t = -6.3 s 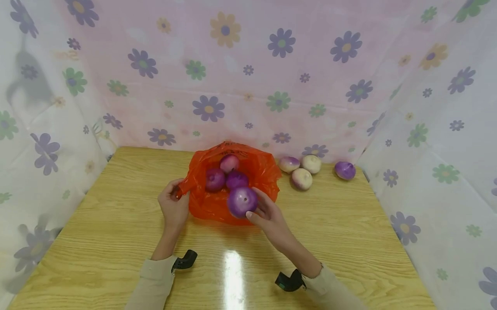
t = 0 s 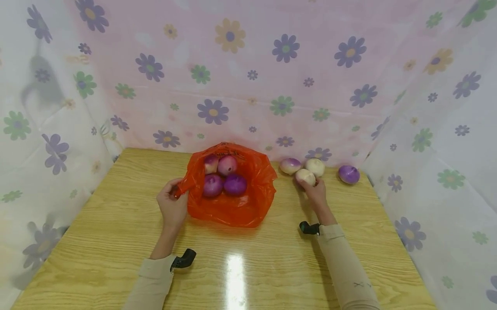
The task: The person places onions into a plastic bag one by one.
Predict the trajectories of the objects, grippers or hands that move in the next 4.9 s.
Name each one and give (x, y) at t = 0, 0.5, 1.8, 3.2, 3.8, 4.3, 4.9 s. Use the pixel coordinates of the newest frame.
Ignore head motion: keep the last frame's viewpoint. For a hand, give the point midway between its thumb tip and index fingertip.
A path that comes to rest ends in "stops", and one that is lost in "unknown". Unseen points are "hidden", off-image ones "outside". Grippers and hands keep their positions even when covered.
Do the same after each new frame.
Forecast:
white onion: (305, 178) (305, 179) (304, 183) (277, 185) (250, 192) (228, 196) (222, 181)
right hand: (311, 178) (312, 178) (313, 184) (285, 189) (260, 195) (239, 197) (232, 181)

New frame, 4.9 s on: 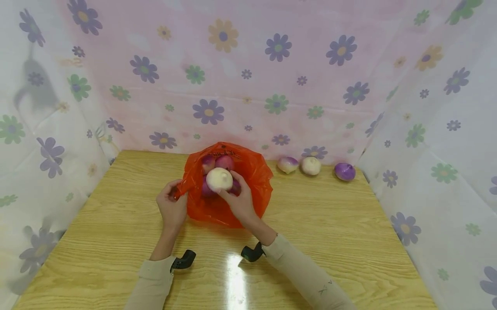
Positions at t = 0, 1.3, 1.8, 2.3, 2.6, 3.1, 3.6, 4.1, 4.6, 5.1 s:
white onion: (219, 180) (220, 164) (218, 169) stops
right hand: (228, 180) (227, 163) (228, 164) (227, 164) (234, 163) (271, 159) (300, 162) (304, 163) (298, 160) (294, 164)

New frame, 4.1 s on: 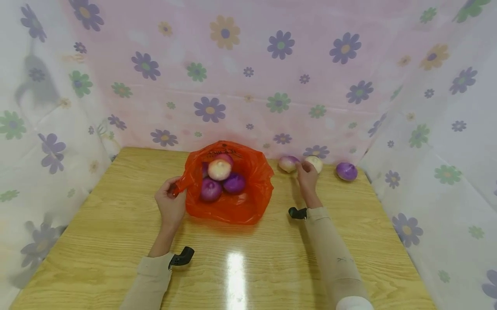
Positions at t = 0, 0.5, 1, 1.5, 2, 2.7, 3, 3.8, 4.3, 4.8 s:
purple and white onion: (288, 164) (288, 164) (288, 165) (290, 168) (291, 154) (235, 170) (225, 170) (227, 162) (231, 162) (235, 160)
right hand: (306, 162) (299, 159) (296, 163) (298, 166) (297, 153) (243, 168) (232, 168) (236, 159) (239, 159) (242, 156)

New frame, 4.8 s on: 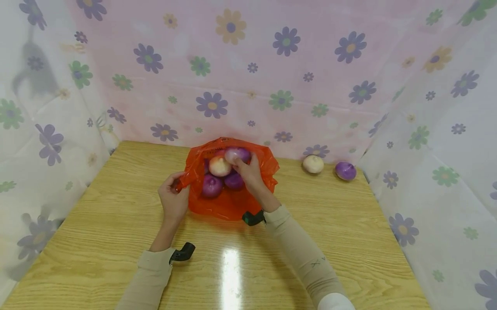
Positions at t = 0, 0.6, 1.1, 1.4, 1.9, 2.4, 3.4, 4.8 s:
right hand: (244, 153) (248, 156) (249, 153) (261, 154) (295, 157) (314, 168) (324, 163) (319, 168)

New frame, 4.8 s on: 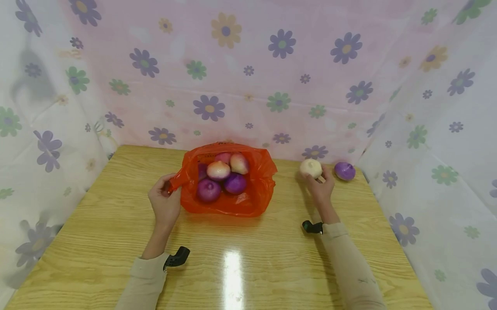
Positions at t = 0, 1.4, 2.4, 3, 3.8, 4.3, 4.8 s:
white onion: (311, 169) (291, 182) (267, 191) (245, 190) (220, 173) (214, 165) (210, 161)
right hand: (318, 169) (300, 185) (276, 192) (254, 190) (227, 169) (219, 163) (216, 158)

